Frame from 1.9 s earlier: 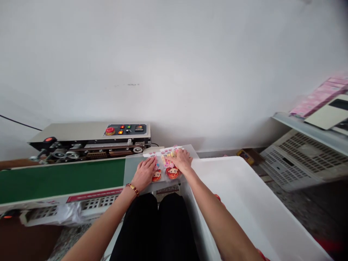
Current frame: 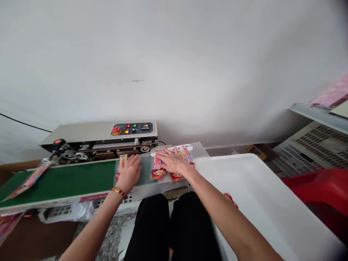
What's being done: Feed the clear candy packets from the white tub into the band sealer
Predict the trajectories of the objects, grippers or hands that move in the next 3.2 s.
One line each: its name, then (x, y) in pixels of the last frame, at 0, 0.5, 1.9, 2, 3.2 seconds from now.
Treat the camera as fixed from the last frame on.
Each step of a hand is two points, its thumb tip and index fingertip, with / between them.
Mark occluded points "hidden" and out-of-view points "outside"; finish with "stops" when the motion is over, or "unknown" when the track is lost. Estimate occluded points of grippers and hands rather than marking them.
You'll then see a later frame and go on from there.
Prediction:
stack of clear candy packets: (179, 163) (179, 165) (179, 163) (177, 163) (187, 158)
clear candy packet: (122, 169) (72, 177) hidden hidden hidden
clear candy packet: (159, 165) (143, 166) hidden hidden hidden
clear candy packet: hidden hidden (149, 168) (137, 167) (13, 178)
clear candy packet: hidden hidden hidden (165, 164) (90, 175)
left hand: (140, 166)/(144, 159) (142, 167)/(145, 159) (150, 169)/(152, 158) (139, 169)/(141, 159) (156, 168)/(159, 159)
right hand: (161, 165)/(155, 158) (173, 168)/(169, 161) (172, 167)/(168, 157) (163, 167)/(160, 156) (181, 160)/(176, 153)

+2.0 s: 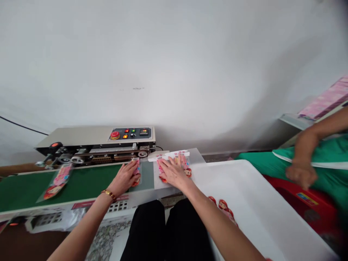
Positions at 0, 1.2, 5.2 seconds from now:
stack of clear candy packets: (175, 168) (185, 164) hidden
clear candy packet: (135, 173) (10, 181) hidden
clear candy packet: (163, 170) (87, 179) hidden
left hand: (137, 174)/(139, 164) (154, 173)/(157, 164) unknown
right hand: (160, 173)/(158, 162) (179, 166)/(174, 159) unknown

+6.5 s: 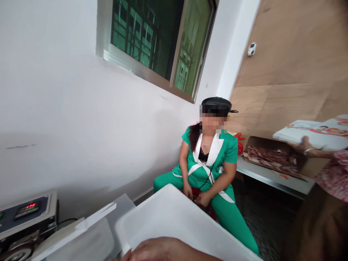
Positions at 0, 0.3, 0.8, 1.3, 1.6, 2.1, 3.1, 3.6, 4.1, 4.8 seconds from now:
stack of clear candy packets: (117, 250) (107, 247) (91, 232) (87, 236) (84, 247) (84, 253) stops

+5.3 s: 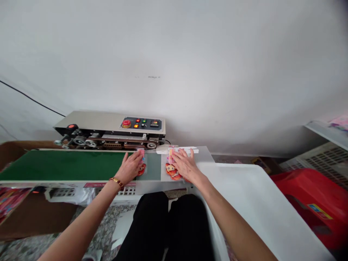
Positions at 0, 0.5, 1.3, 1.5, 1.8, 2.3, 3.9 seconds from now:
stack of clear candy packets: (174, 165) (183, 163) (186, 165) (182, 165) (181, 164) (185, 165) (184, 167)
clear candy packet: (140, 163) (90, 161) hidden hidden hidden hidden hidden
clear candy packet: hidden (153, 163) (111, 161) (111, 161) (111, 161) (111, 161) hidden
clear candy packet: hidden (164, 165) (164, 165) (164, 165) (161, 165) (129, 160) hidden
clear candy packet: hidden hidden hidden hidden hidden (160, 164) (49, 160)
left hand: (141, 162)/(144, 157) (159, 164)/(162, 155) (152, 163)/(156, 157) (162, 165)/(164, 157) (162, 165)/(165, 157) (145, 161)/(150, 154) (141, 162)/(146, 155)
right hand: (176, 161)/(171, 157) (170, 163)/(167, 158) (166, 166)/(164, 160) (172, 165)/(171, 160) (171, 165)/(169, 158) (159, 164)/(157, 157) (163, 162)/(162, 155)

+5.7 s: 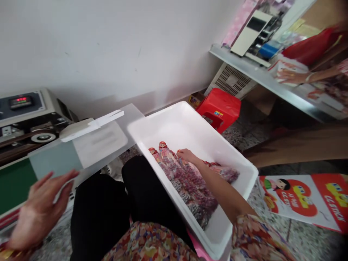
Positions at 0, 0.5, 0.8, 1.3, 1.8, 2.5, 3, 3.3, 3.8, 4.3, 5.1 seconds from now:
stack of clear candy packets: hidden hidden hidden (141, 142) (94, 132) (98, 133) (102, 138) (100, 140) (99, 141) (100, 139) (103, 137)
clear candy packet: hidden hidden hidden hidden hidden hidden (75, 148) (65, 153) outside outside hidden
clear candy packet: hidden hidden hidden hidden hidden hidden hidden hidden (59, 152) outside outside
clear candy packet: hidden hidden hidden hidden hidden hidden hidden hidden hidden (84, 150) outside
right hand: (176, 154)/(179, 158) (164, 158)/(171, 155) unknown

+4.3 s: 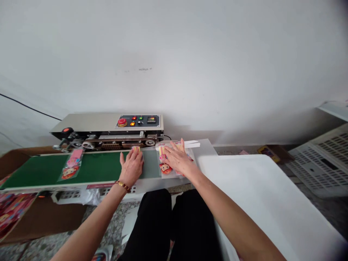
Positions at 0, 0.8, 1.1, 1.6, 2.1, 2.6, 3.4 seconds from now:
clear candy packet: (128, 162) (63, 164) (63, 164) hidden hidden hidden hidden
clear candy packet: (165, 161) (122, 162) (122, 162) (122, 162) hidden hidden hidden
clear candy packet: hidden (161, 161) (156, 160) (112, 162) (112, 162) (112, 162) hidden
clear candy packet: hidden hidden hidden (162, 160) (130, 161) (84, 164) hidden
clear candy packet: hidden hidden hidden hidden (164, 162) (155, 160) (84, 163)
clear candy packet: hidden hidden hidden hidden hidden (175, 159) (149, 160)
right hand: (162, 159)/(161, 152) (162, 159)/(158, 152) (178, 158)/(173, 150) (168, 156)/(164, 150) (161, 158)/(159, 151) (177, 160)/(173, 153) (178, 159)/(175, 149)

